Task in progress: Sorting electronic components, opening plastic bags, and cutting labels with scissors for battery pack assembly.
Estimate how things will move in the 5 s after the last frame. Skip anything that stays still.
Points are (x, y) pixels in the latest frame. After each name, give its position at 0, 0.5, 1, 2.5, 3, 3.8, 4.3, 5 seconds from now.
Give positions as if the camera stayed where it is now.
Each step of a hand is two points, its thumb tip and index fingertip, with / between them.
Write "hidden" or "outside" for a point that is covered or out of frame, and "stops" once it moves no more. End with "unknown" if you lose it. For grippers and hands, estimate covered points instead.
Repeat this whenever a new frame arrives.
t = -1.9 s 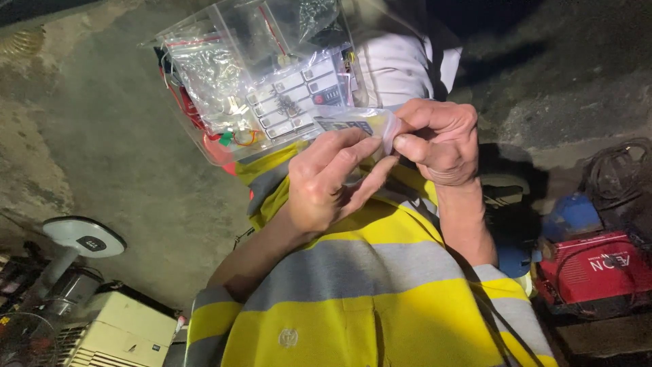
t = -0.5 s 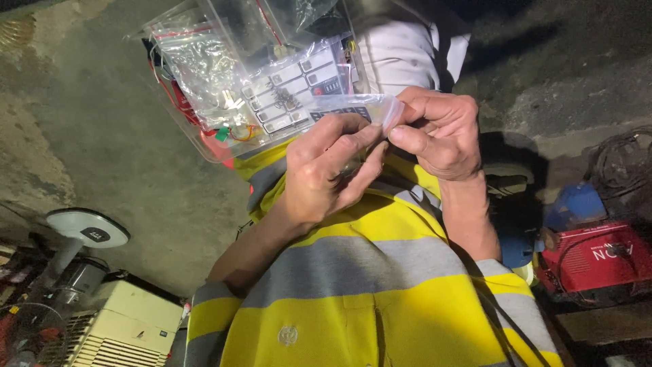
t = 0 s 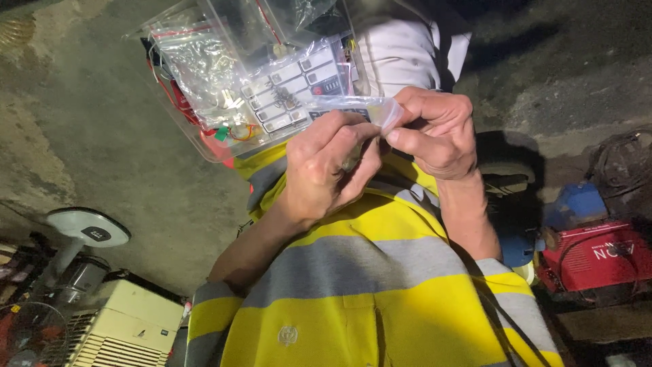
small zip bag of indicator labels: (357, 111) (357, 109) (363, 109) (363, 115) (360, 119) (383, 129) (411, 169) (390, 157)
left hand: (377, 142)/(381, 130) (377, 136)/(377, 131) (370, 136)/(369, 136) (368, 138)/(364, 139) (365, 148)/(360, 144) (375, 159)/(373, 167) (403, 172)/(414, 148) (382, 142)/(386, 134)
right hand: (382, 134)/(389, 133) (380, 138)/(391, 129) (373, 135)/(386, 133) (401, 142)/(449, 74) (390, 145)/(416, 76) (416, 130)/(420, 131) (437, 155)/(427, 146) (416, 136)/(416, 131)

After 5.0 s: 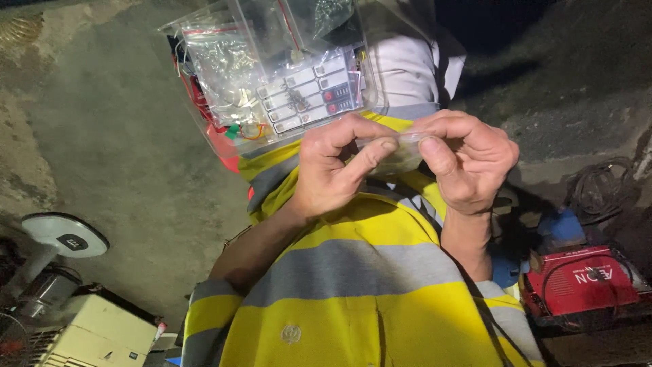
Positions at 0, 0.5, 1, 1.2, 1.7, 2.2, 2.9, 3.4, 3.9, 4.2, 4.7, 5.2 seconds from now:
small zip bag of indicator labels: (401, 153) (384, 158) (179, 147) (222, 109) (265, 121) (262, 97) (263, 109) stops
left hand: (392, 141)/(396, 134) (392, 161)/(398, 152) (198, 155)/(188, 170) (214, 134)/(222, 153) (315, 156)/(293, 131) (310, 131)/(292, 114) unknown
right hand: (422, 138)/(422, 135) (414, 147)/(417, 143) (422, 127)/(422, 117) (403, 114)/(405, 104) (392, 94)/(390, 97) (372, 77)/(378, 69) (404, 60)/(391, 52) (384, 36)/(388, 42) (375, 76)/(394, 55) (373, 73)/(391, 40) (356, 80)/(370, 39) (336, 55)/(353, 1)

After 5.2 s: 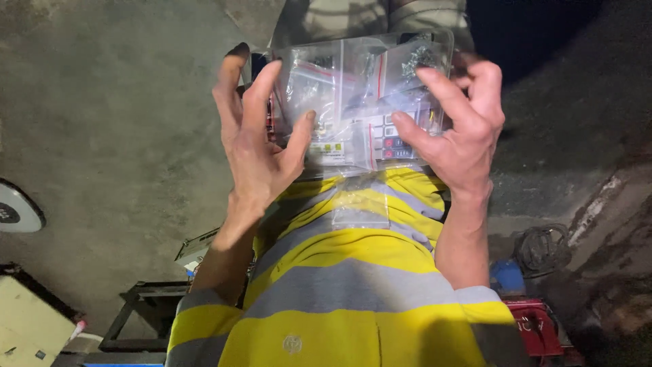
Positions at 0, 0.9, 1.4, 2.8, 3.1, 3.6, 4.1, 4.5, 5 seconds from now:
small zip bag of screws: (410, 67) (419, 54) (453, 141) (412, 209) (418, 212) (431, 208) (425, 191) (425, 189) (419, 189)
left hand: (306, 113)/(276, 69) (303, 111)/(285, 79) (390, 190)/(364, 146) (411, 209)/(411, 166) (432, 237)/(430, 209) (439, 213)/(449, 198) (425, 191)/(432, 186) (421, 194)/(424, 188) (410, 191)/(409, 187)
right hand: (394, 110)/(424, 70) (409, 83)/(419, 82) (452, 155)/(438, 150) (421, 208)/(424, 203) (422, 192)/(425, 189) (429, 186)/(434, 190) (416, 179)/(428, 178) (424, 181)/(429, 183) (424, 188)/(429, 192)

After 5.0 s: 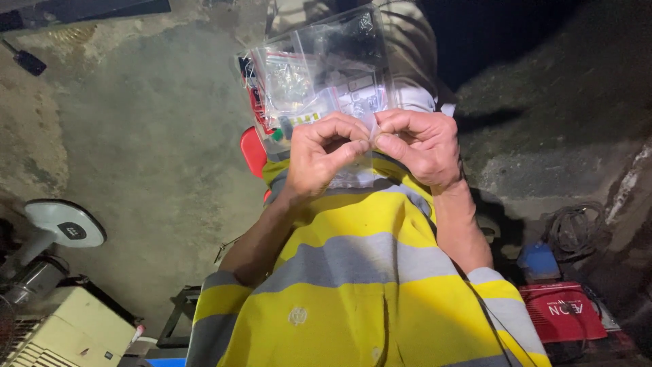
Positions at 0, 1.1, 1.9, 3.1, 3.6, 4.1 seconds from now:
small zip bag of screws: (369, 138) (363, 148) (334, 145) (341, 138) (340, 137) (349, 138)
left hand: (368, 144)/(366, 141) (374, 149)/(371, 148) (322, 107)/(334, 106) (324, 101)/(336, 99) (323, 100)/(335, 98) (332, 97)/(343, 99)
right hand: (377, 139)/(382, 143) (382, 128)/(382, 113) outside outside outside outside

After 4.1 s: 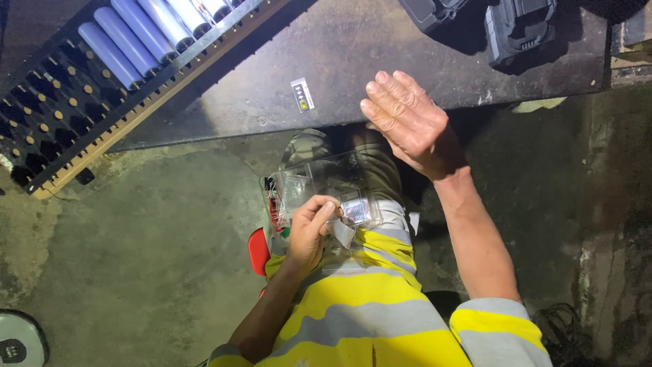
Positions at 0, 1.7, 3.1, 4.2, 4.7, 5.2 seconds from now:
small zip bag of screws: (343, 232) (340, 225) (340, 227) (351, 209) stops
white, black and yellow indicator label: (302, 95) (302, 95) (305, 114) hidden (372, 56) hidden
left hand: (331, 203)/(339, 205) (330, 198)/(337, 198) (327, 199)/(334, 201) (340, 217)/(335, 194) stops

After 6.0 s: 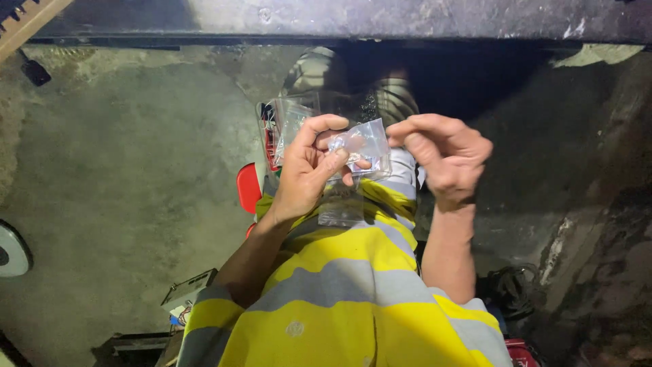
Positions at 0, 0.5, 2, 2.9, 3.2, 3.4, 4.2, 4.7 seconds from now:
small zip bag of screws: (359, 144) (358, 158) (360, 159) (366, 155) (371, 158) (369, 152) (368, 147) (368, 146)
left hand: (344, 152)/(344, 123) (345, 163)/(345, 134) (350, 163)/(357, 144) (374, 178)/(360, 158) (379, 179)/(373, 161) (376, 176)/(373, 162) (365, 168)/(372, 157) (367, 169)/(371, 156)
right hand: (406, 132)/(403, 126) (390, 155)/(394, 147) (375, 157)/(377, 145) (375, 160)/(391, 141) (378, 157)/(390, 142) (377, 158)/(391, 142) (370, 159)/(385, 140) (370, 160)/(386, 140)

